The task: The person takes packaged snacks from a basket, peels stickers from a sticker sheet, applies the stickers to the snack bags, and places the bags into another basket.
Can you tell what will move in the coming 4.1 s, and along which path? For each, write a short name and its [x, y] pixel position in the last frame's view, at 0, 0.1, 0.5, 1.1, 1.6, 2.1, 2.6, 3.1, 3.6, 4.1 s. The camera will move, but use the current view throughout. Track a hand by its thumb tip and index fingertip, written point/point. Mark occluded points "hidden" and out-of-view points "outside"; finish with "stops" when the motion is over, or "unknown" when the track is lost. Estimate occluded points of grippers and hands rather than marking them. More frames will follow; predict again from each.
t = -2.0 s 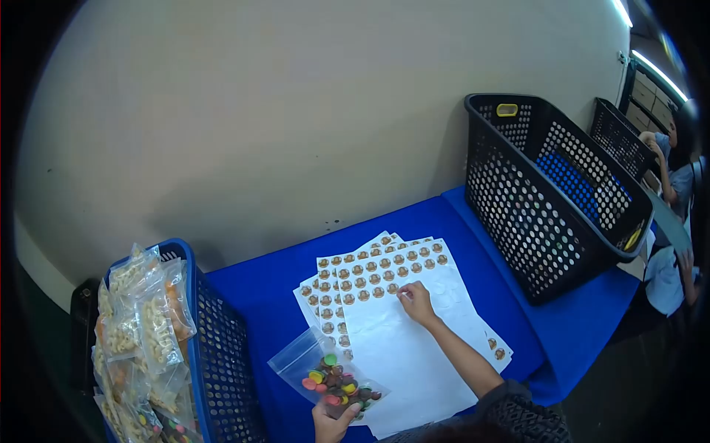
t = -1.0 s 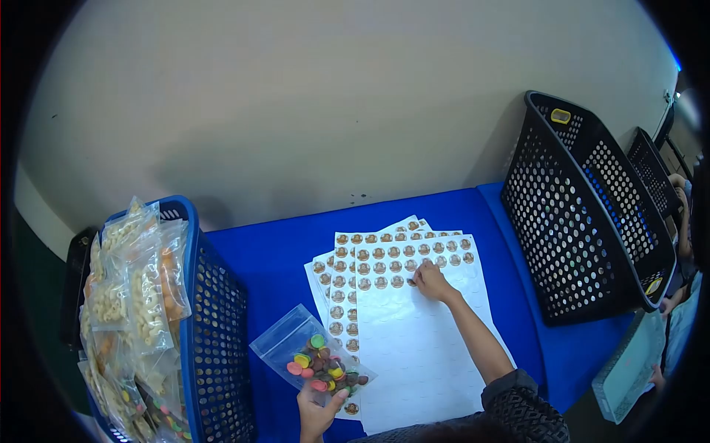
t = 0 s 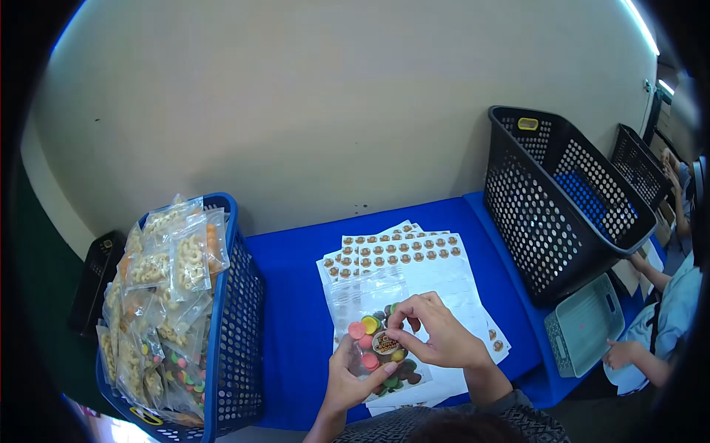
clear zip bag of colorful candies: [375, 336] [379, 340] [402, 367] [477, 371] [485, 368] [493, 356] [500, 323] [495, 304] [499, 336] [539, 364]
round brown logo sticker: [385, 342] [393, 355] [428, 391] [520, 387] [529, 385] [541, 366] [557, 320] [545, 291] [552, 337] hidden
left hand: [394, 362]/[374, 331] [397, 367]/[378, 336] [413, 379]/[398, 354] [473, 390]/[469, 366] [482, 372]/[475, 355] [485, 360]/[478, 369] [510, 332]/[495, 334] [498, 312]/[492, 315] [493, 323]/[490, 327] [532, 342]/[522, 351]
right hand: [392, 337]/[396, 323] [396, 344]/[400, 329] [415, 370]/[422, 359] [489, 380]/[507, 363] [493, 374]/[482, 364] [504, 364]/[492, 363] [513, 336]/[497, 323] [510, 320]/[504, 317] [504, 355]/[493, 338] [542, 357]/[534, 345]

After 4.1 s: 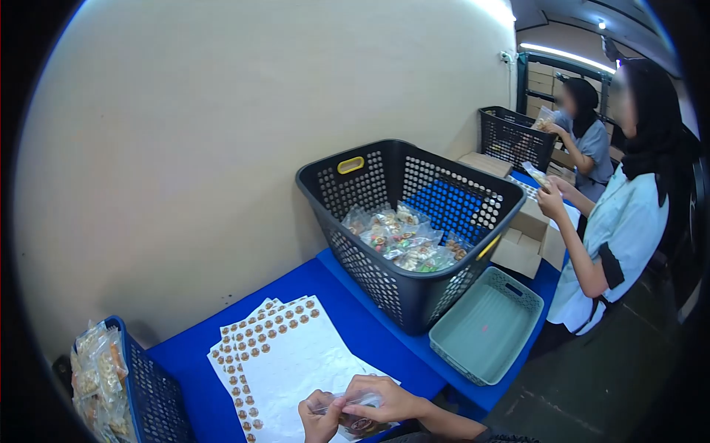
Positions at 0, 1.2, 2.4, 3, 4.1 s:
clear zip bag of colorful candies: [357, 415] outside outside [349, 440] [406, 392]
left hand: [337, 398]/[335, 406] outside outside/[341, 441] outside/[337, 424] [402, 400]/[401, 389]
right hand: [350, 411]/[344, 399] outside outside outside [407, 396]/[410, 395]

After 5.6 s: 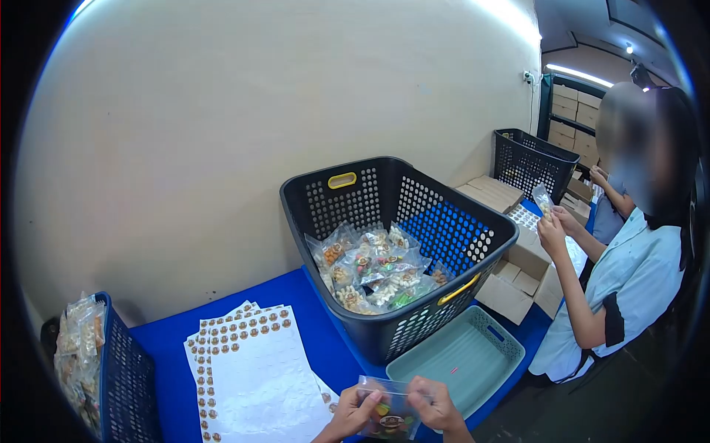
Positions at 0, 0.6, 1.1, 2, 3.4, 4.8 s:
clear zip bag of colorful candies: [388, 410] [384, 410] [384, 363] [373, 272] hidden hidden
left hand: [379, 393]/[384, 392] [370, 394]/[371, 393] [379, 374]/[373, 371] [281, 376]/[263, 359] unknown
right hand: [404, 402]/[399, 402] [393, 393]/[393, 374] [381, 387]/[384, 372] [443, 303]/[433, 282] [162, 417]/[158, 413] [165, 435]/[161, 419]

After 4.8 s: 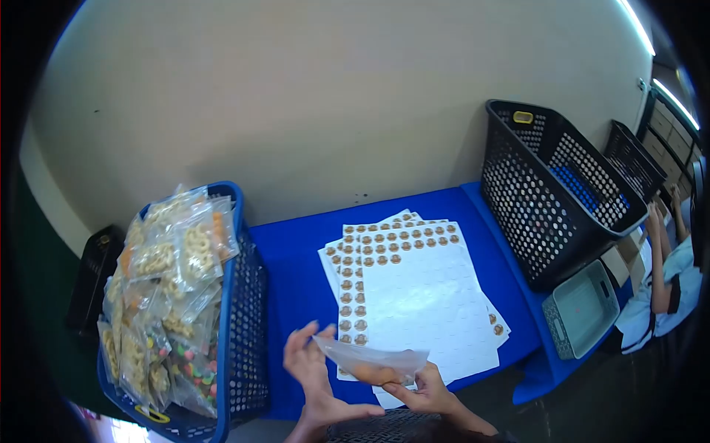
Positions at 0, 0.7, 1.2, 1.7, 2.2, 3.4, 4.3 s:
clear zip bag of orange snacks: [372, 363] [280, 325] [295, 312] [297, 313] [297, 313] [459, 342] [611, 325]
round brown logo sticker: [395, 259] [395, 259] [395, 259] [395, 259] [395, 259] [464, 352] [603, 336]
left hand: [387, 408]/[297, 336] [297, 325]/[293, 316] [314, 305]/[309, 296] [318, 305]/[311, 299] [316, 312]/[306, 302] [465, 370]/[450, 335] [596, 346]/[592, 334]
right hand: [386, 390]/[382, 368] [399, 271]/[401, 271] [397, 254]/[398, 251] [397, 252]/[397, 251] [398, 255]/[397, 250] [484, 360]/[470, 336] [623, 321]/[629, 306]

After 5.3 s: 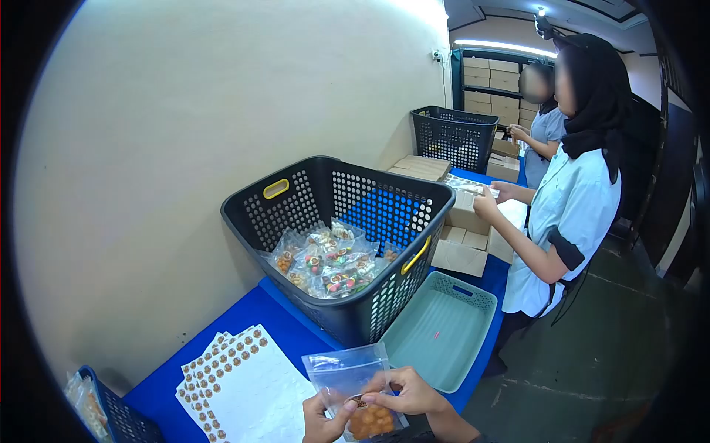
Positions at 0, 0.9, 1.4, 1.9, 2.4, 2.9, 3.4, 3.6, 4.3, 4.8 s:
clear zip bag of orange snacks: [356, 392] [342, 418] outside [309, 438] [285, 442] outside [285, 441] [289, 426] [334, 373] [404, 370]
round brown logo sticker: [357, 402] [339, 429] outside hidden hidden hidden hidden hidden hidden hidden
left hand: [351, 402]/[349, 400] [313, 396]/[318, 397] [328, 437]/[328, 442] [310, 434]/[311, 430] [265, 438]/[259, 427] outside/[260, 441] outside/[284, 442] [295, 441]/[293, 431] [384, 401]/[335, 374] [400, 379]/[399, 374]
right hand: [367, 400]/[363, 395] [338, 432]/[342, 427] outside/[331, 434] outside/[314, 439] outside/[303, 439] [275, 442]/[282, 427] [290, 431]/[290, 429] [286, 427]/[289, 421] [357, 405]/[344, 375] [403, 375]/[393, 358]

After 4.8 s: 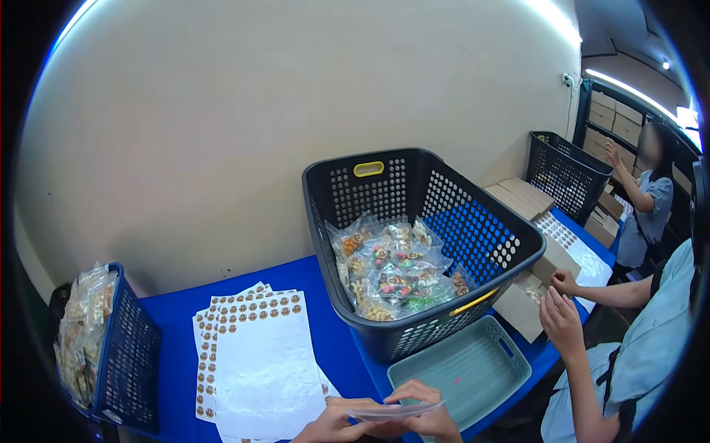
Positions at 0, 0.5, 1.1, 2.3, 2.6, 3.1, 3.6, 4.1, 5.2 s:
clear zip bag of orange snacks: [390, 413] [367, 342] hidden hidden hidden hidden hidden hidden hidden
clear zip bag of green, yellow and pink candies: hidden hidden hidden [76, 363] [78, 364] hidden [161, 371] [162, 377] [147, 351]
left hand: [380, 420]/[383, 414] [322, 408]/[306, 361] [209, 416]/[182, 387] [80, 368]/[76, 361] [78, 363]/[77, 363] unknown
right hand: [386, 417]/[388, 396] [401, 391]/[396, 371] [307, 437]/[285, 398] [172, 394]/[171, 382] [168, 395]/[167, 382] [171, 401]/[169, 383] [154, 386]/[162, 377] [162, 390]/[169, 385] [235, 325]/[240, 323]

